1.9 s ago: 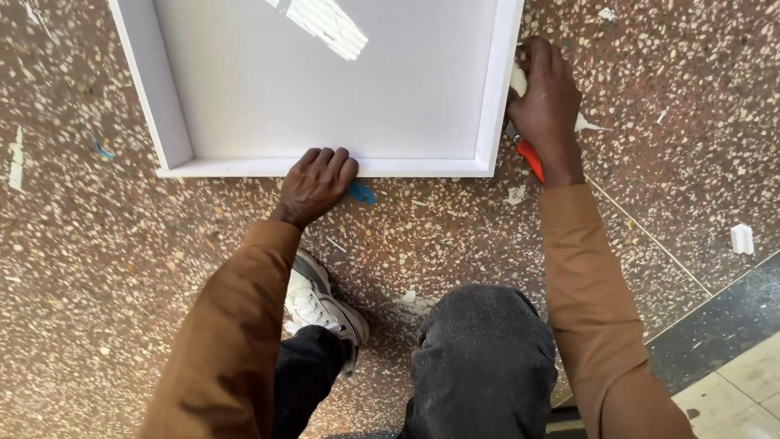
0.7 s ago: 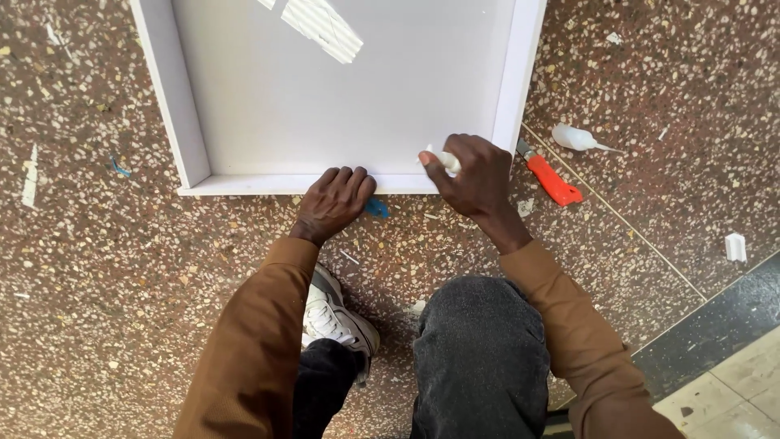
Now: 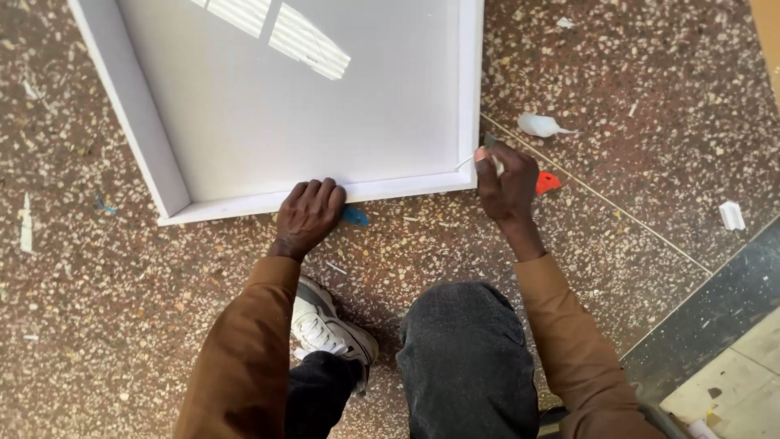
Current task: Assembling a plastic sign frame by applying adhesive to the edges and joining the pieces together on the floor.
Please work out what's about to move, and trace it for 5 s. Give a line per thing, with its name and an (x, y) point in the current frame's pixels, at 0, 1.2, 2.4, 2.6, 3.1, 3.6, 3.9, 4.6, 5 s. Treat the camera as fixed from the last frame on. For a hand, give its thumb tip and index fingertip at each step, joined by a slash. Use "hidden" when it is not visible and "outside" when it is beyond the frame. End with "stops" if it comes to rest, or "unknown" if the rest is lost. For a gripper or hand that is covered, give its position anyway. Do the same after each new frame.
small white spray bottle with long nozzle: (492, 160) (513, 198) (493, 211) stops
left hand: (339, 189)/(332, 199) (336, 190)/(328, 195) (344, 183)/(343, 174) (345, 184)/(344, 174) (345, 182)/(343, 177) (364, 175)/(361, 165) (360, 171)/(358, 164) stops
right hand: (479, 149)/(486, 173) (493, 172)/(497, 175) (382, 155)/(396, 156) (380, 153)/(397, 158) (383, 153)/(391, 150) (376, 156)/(380, 130) (375, 151)/(377, 124) (356, 150)/(360, 134) (360, 151)/(365, 149)

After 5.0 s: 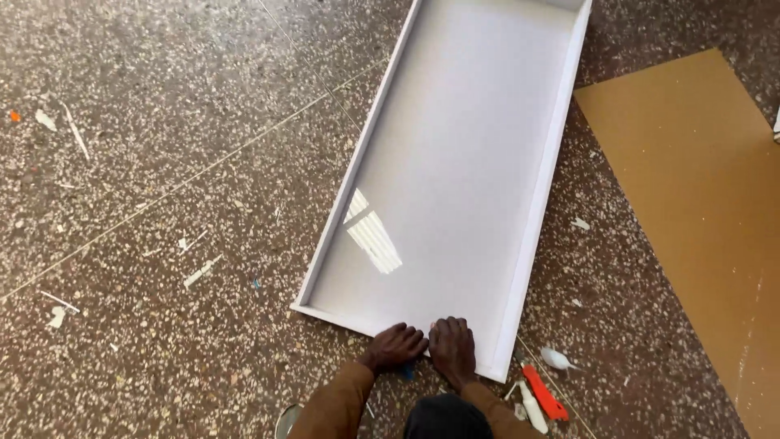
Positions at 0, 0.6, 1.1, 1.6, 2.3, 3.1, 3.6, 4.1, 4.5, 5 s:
translucent glue squeeze bottle: (556, 359) (556, 359) (556, 359) (556, 359) (556, 359) (517, 325) (405, 323) (414, 323) (414, 314) (417, 322)
left hand: (417, 348)/(423, 340) (419, 346)/(423, 335) (424, 359)/(430, 345) (442, 368)/(449, 348) (467, 371)/(503, 353) (413, 318)/(420, 297) (367, 326)/(368, 335) (373, 315)/(371, 321) (376, 316)/(367, 320) (379, 329)/(371, 332)
right hand: (432, 331)/(436, 332) (438, 342)/(443, 340) (476, 385)/(455, 347) (466, 376)/(453, 346) (526, 370)/(546, 361) (504, 325)/(511, 319) (402, 335)/(404, 324) (408, 334)/(411, 322) (409, 316)/(419, 308) (409, 321)/(416, 310)

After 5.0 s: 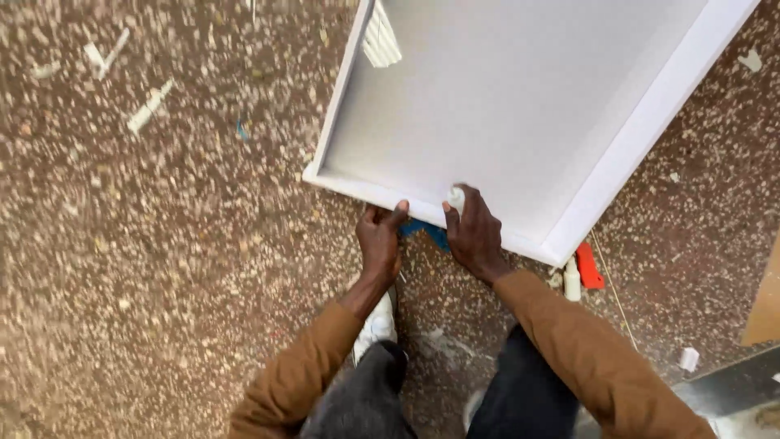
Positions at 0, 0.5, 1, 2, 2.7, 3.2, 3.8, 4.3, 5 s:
translucent glue squeeze bottle: (457, 198) (468, 194) (451, 146) (448, 136) (500, 161) (538, 173) (557, 181) (405, 137) (369, 137)
left hand: (406, 202)/(391, 195) (392, 181)/(385, 186) (392, 184)/(377, 190) (378, 193)/(374, 198) (378, 196)/(372, 199) (382, 190)/(377, 200) (374, 194)/(371, 198) (388, 187)/(387, 196) (383, 195)/(388, 198)
right hand: (447, 198)/(457, 182) (460, 197)/(469, 168) (426, 154)/(438, 145) (421, 149)/(429, 139) (475, 175)/(483, 165) (513, 185)/(521, 178) (533, 193)/(540, 183) (385, 152)/(395, 134) (350, 150)/(360, 133)

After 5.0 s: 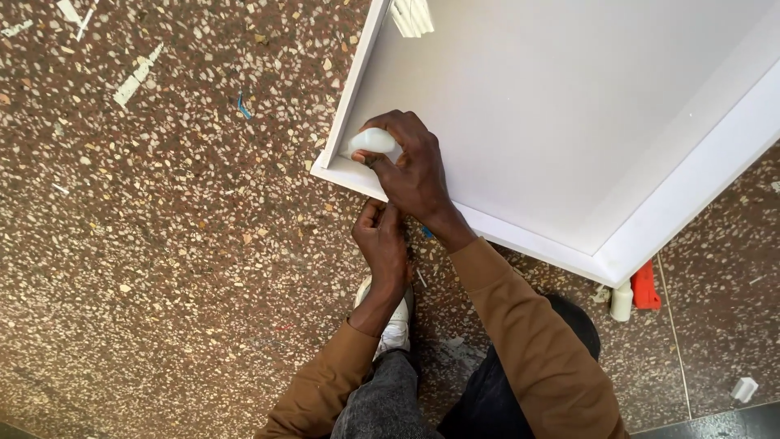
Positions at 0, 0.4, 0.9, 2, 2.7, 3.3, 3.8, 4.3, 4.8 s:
translucent glue squeeze bottle: (373, 144) (402, 155) (434, 164) (473, 181) (468, 171) stops
left hand: (394, 199)/(400, 201) (398, 195)/(398, 201) (402, 196)/(398, 199) (323, 167)/(320, 162) (309, 188)/(305, 171) (318, 165)/(313, 152) (324, 177)/(326, 168) (334, 177)/(341, 171) (408, 204)/(399, 197)
right hand: (352, 154)/(364, 133) (381, 164)/(392, 148) (411, 175)/(424, 160) (458, 188)/(481, 168) (437, 222)/(437, 216) (430, 227)/(425, 220) (465, 223)/(470, 205) (468, 215)/(459, 193) (471, 233)/(464, 200)

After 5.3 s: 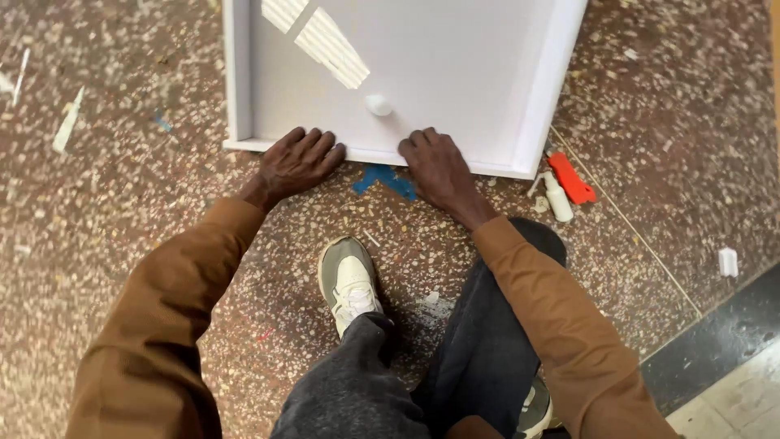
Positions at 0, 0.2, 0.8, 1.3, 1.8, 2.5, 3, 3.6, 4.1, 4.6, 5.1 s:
small white spray bottle with long nozzle: (558, 200) (558, 200) (549, 173) (476, 132) (425, 124) (446, 122) (457, 121) (471, 130) (513, 143) (491, 110) (491, 110)
left hand: (336, 154)/(330, 152) (332, 155)/(326, 152) (353, 152)/(346, 147) (358, 152)/(349, 148) (352, 151)/(339, 145) (348, 167)/(339, 162) (344, 162)/(331, 164) (336, 148)/(331, 154) (339, 155)/(333, 159) (338, 158)/(334, 157) (354, 182)/(346, 184)
right hand: (415, 167)/(404, 149) (425, 167)/(422, 129) (535, 185)/(553, 168) (467, 111)/(468, 110) (423, 114)/(410, 110) (446, 108)/(425, 109) (443, 106)/(440, 134) (454, 98)/(465, 128) (506, 114)/(504, 144) (445, 153)/(458, 156) (421, 145)/(434, 167)

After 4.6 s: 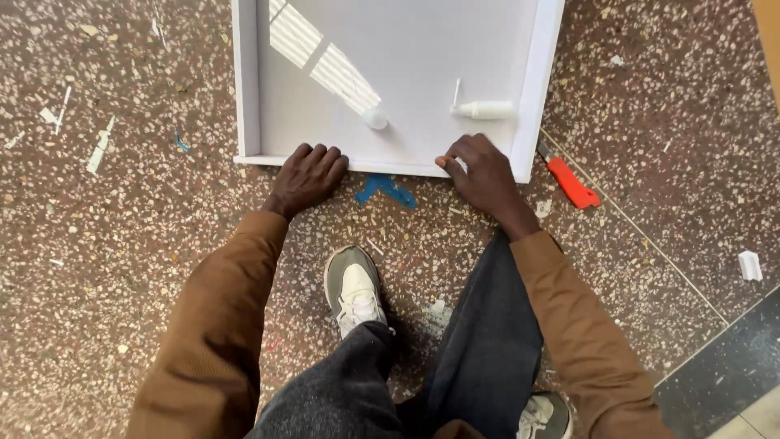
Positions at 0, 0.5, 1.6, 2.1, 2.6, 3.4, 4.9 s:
left hand: (341, 166)/(337, 165) (356, 188)/(349, 190) (347, 164)/(346, 146) (360, 185)/(359, 172) (347, 176)/(349, 168) (361, 178)/(338, 171) (417, 158)/(430, 160)
right hand: (441, 156)/(454, 159) (419, 150)/(431, 171) (403, 129)/(414, 140) (408, 150)/(425, 161) (409, 185)/(407, 168) (412, 173)/(408, 160) (450, 175)/(452, 142)

